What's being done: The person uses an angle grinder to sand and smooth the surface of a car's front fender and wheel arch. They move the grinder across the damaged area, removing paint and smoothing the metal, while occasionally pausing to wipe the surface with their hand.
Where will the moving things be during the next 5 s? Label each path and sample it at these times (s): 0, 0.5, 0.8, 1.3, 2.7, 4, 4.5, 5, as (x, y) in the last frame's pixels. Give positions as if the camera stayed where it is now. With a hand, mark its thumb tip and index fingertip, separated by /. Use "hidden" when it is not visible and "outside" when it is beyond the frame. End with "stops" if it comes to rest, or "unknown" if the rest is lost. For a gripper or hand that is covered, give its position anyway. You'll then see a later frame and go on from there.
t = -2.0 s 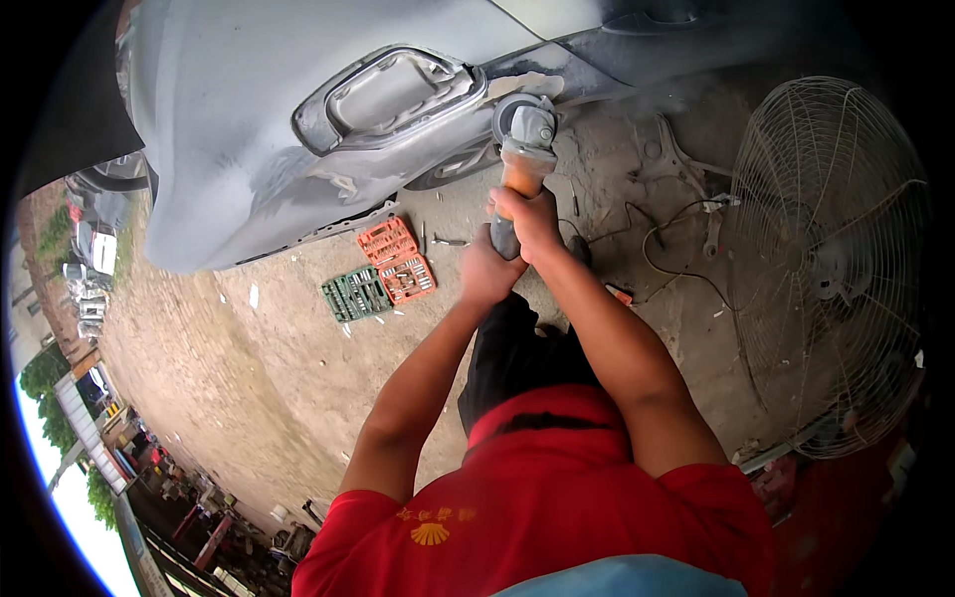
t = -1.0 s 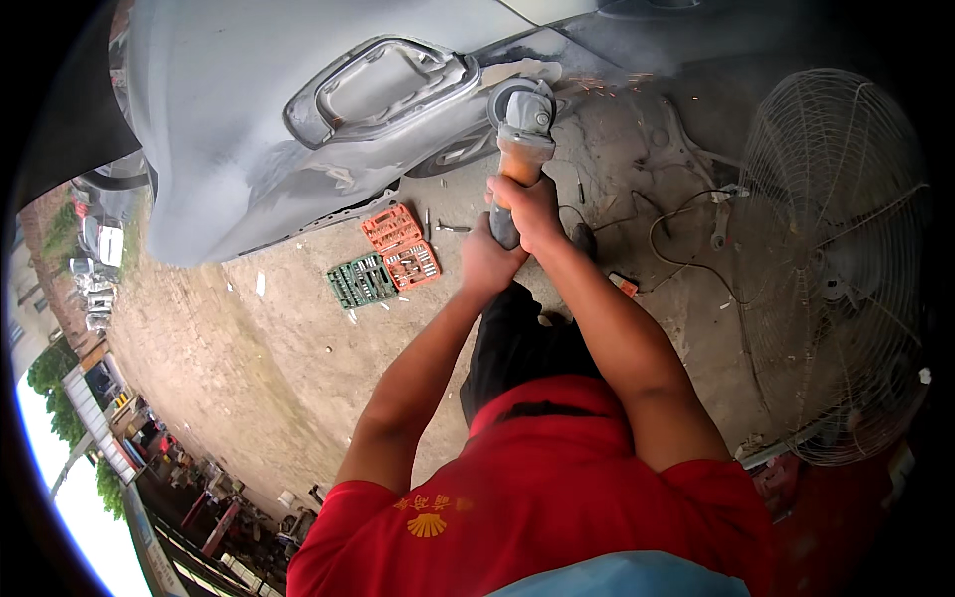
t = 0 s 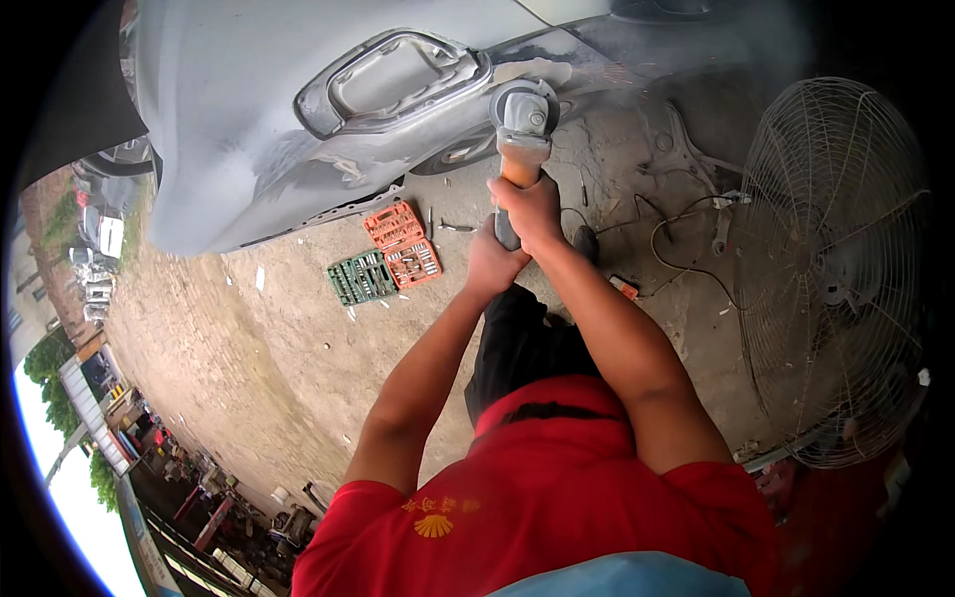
orange and grey angle grinder: (519, 166) (513, 154) (510, 152) (519, 160) (537, 157) (512, 169) (522, 166) (539, 161)
right hand: (491, 177)/(502, 181) (487, 173)/(499, 177) (484, 173)/(497, 178) (490, 171)/(499, 178) (507, 169)/(514, 173) (488, 185)/(501, 183) (497, 179)/(504, 184) (514, 169)/(517, 174)

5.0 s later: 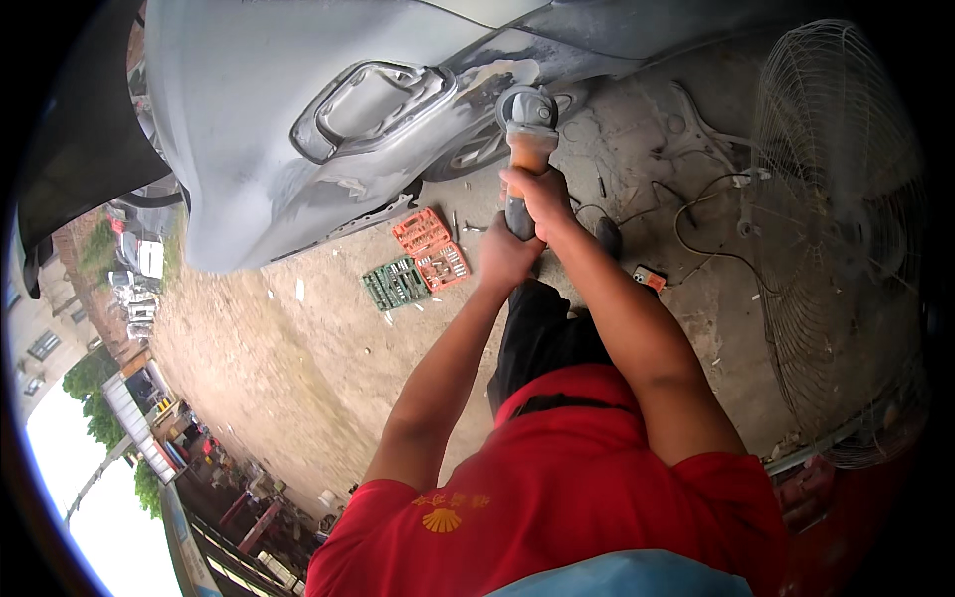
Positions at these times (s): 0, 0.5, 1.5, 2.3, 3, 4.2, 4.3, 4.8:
orange and grey angle grinder: (527, 158) (520, 148) (528, 148) (521, 187) (425, 227) (404, 255) (408, 248) (413, 205)
left hand: (545, 230)/(512, 220) (540, 227)/(508, 217) (539, 224)/(503, 215) (524, 258)/(494, 242) (431, 286)/(408, 271) (422, 321)/(409, 295) (429, 318)/(419, 291) (432, 266)/(418, 253)
right hand: (501, 169)/(507, 174) (492, 163)/(497, 168) (504, 156)/(507, 160) (504, 188)/(502, 191) (414, 233)/(410, 233) (385, 263)/(394, 262) (388, 261)/(400, 255) (388, 223)/(398, 217)

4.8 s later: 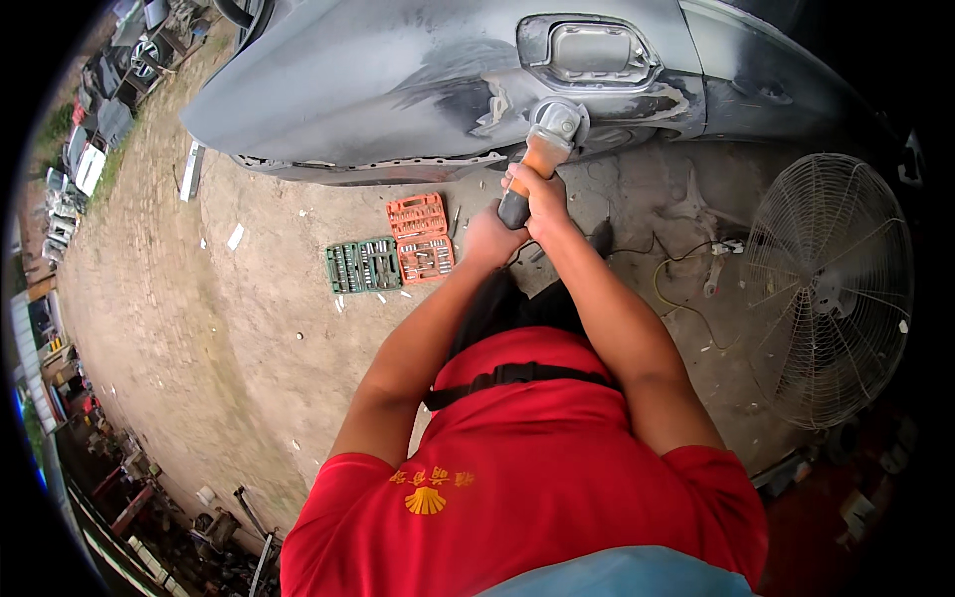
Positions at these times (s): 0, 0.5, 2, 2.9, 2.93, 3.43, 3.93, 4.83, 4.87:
orange and grey angle grinder: (539, 161) (506, 144) (492, 153) (479, 155) (479, 154) (498, 158) (506, 147) (536, 167) (533, 165)
left hand: (528, 230)/(505, 214) (498, 217)/(474, 199) (486, 225)/(461, 213) (483, 224)/(455, 212) (483, 225)/(454, 213) (497, 228)/(471, 213) (504, 220)/(476, 205) (529, 233)/(501, 220) (529, 232)/(501, 219)
right hand: (511, 166)/(514, 167) (476, 151)/(480, 152) (465, 158)/(468, 159) (453, 161)/(457, 160) (452, 162)/(456, 161) (474, 160)/(478, 161) (483, 149)/(483, 154) (513, 167)/(515, 169) (511, 166)/(513, 168)

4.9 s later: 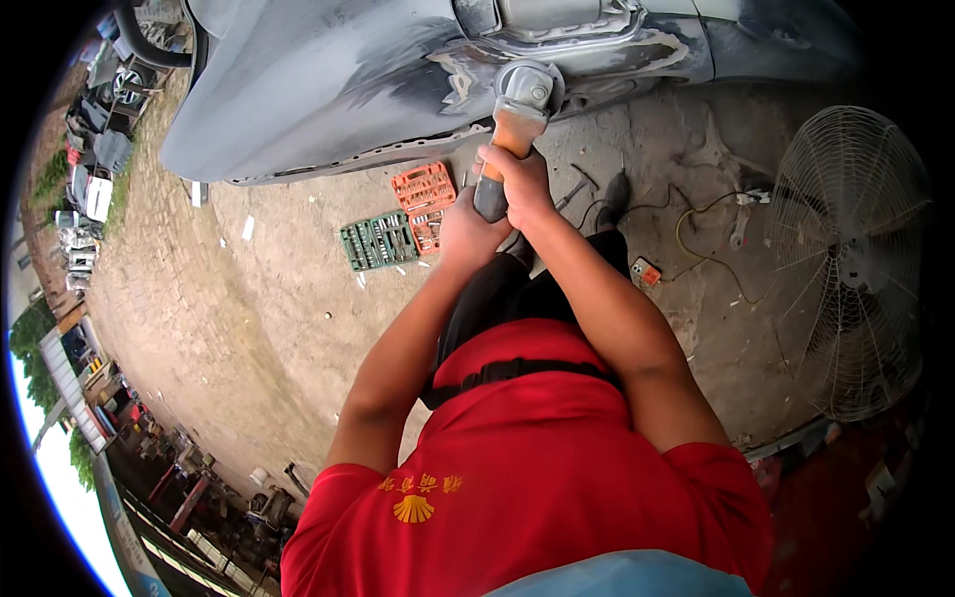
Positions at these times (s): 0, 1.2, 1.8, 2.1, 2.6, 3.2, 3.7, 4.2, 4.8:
orange and grey angle grinder: (510, 140) (517, 148) (514, 143) (542, 134) (594, 127) (540, 149) (583, 127) (515, 154) (489, 165)
left hand: (514, 214)/(485, 201) (521, 224)/(487, 212) (520, 217)/(487, 202) (546, 214)/(517, 193) (594, 205)/(562, 183) (529, 217)/(505, 200) (557, 190)/(532, 172) (510, 223)/(477, 209) (469, 225)/(443, 209)
right hand: (482, 148)/(488, 147) (493, 155)/(494, 157) (490, 145)/(491, 145) (516, 137)/(522, 139) (567, 124)/(570, 129) (519, 153)/(519, 154) (569, 121)/(564, 127) (496, 155)/(494, 161) (480, 158)/(474, 162)

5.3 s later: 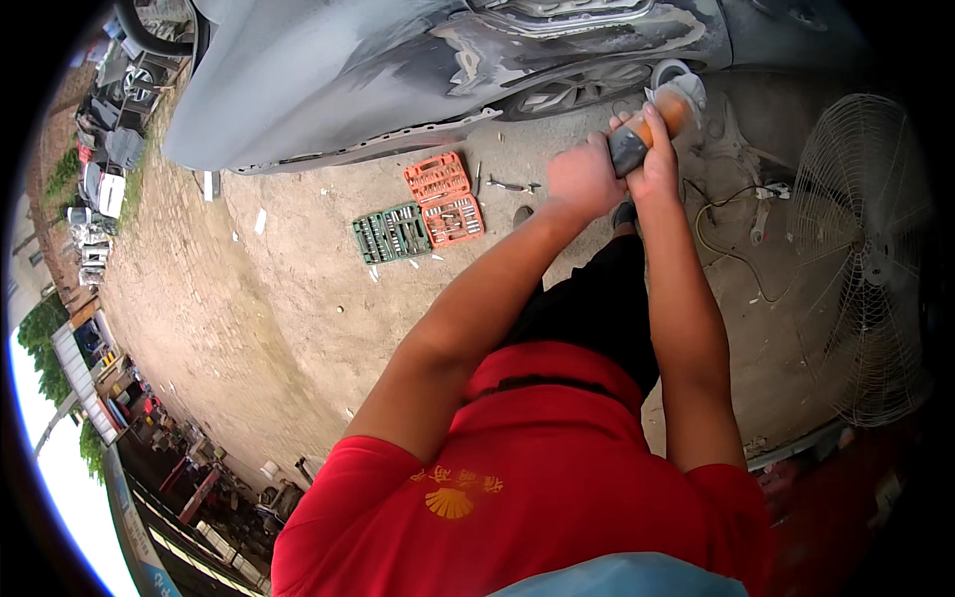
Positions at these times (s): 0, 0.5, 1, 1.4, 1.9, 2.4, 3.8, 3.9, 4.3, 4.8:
orange and grey angle grinder: (654, 122) (634, 206) (638, 178) (626, 163) (614, 165) (620, 164) (659, 145) (658, 146) (654, 142) (658, 138)
left hand: (618, 175)/(596, 150) (488, 274)/(471, 271) (535, 320)/(522, 318) (538, 290)/(529, 288) (527, 257)/(520, 254) (504, 279)/(507, 274) (585, 40)/(549, 20) (537, 53)/(476, 45) (629, 47)/(604, 20) (650, 65)/(665, 38)
right hand: (644, 107)/(636, 112) (624, 196)/(620, 200) (626, 168)/(629, 174) (616, 153)/(619, 158) (601, 158)/(605, 162) (611, 154)/(609, 154) (661, 131)/(651, 131) (661, 135)/(649, 132) (658, 129)/(646, 127) (662, 124)/(652, 121)

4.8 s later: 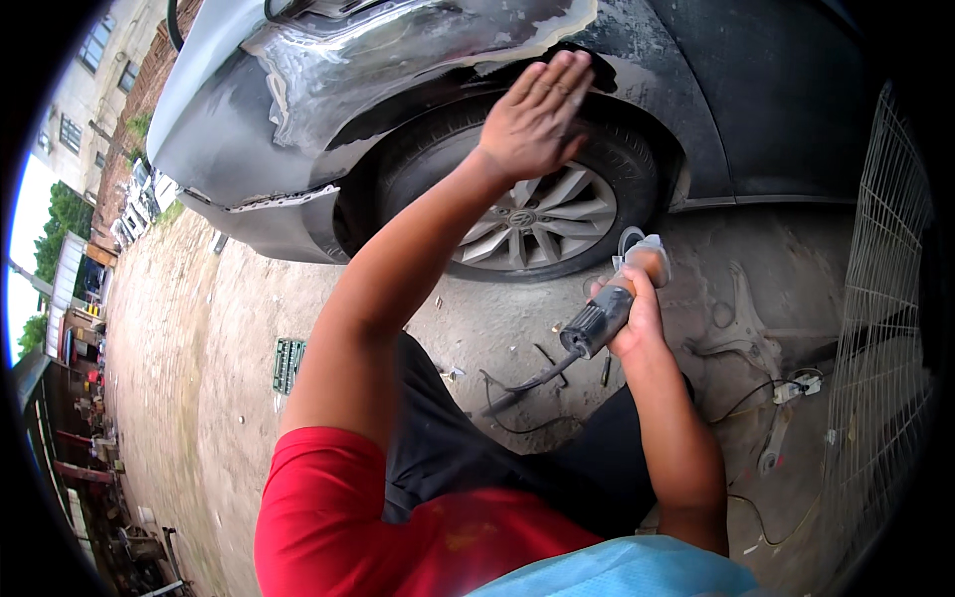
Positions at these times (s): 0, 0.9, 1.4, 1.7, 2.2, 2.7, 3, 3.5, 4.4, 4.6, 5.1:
orange and grey angle grinder: (619, 296) (623, 290) (634, 287) (631, 288) (616, 292) (642, 291) (663, 296) (683, 291) (629, 258) (623, 259) (657, 264)
left hand: (583, 138)/(587, 71) (643, 141)/(684, 99) (579, 144)/(621, 96) (545, 111)/(556, 38) (617, 128)/(661, 91) (643, 146)/(685, 123) (657, 156)/(696, 139) (674, 160)/(714, 133) (419, 106)/(395, 35) (516, 45)/outside (637, 89)/(655, 15)
right hand: (622, 265)/(615, 272) (633, 261)/(623, 267) (647, 256)/(635, 262) (643, 255)/(630, 260) (631, 259)/(618, 266) (659, 260)/(648, 266) (680, 266)/(673, 274) (698, 261)/(689, 266) (602, 261)/(607, 265) (597, 260)/(600, 264) (637, 255)/(637, 260)

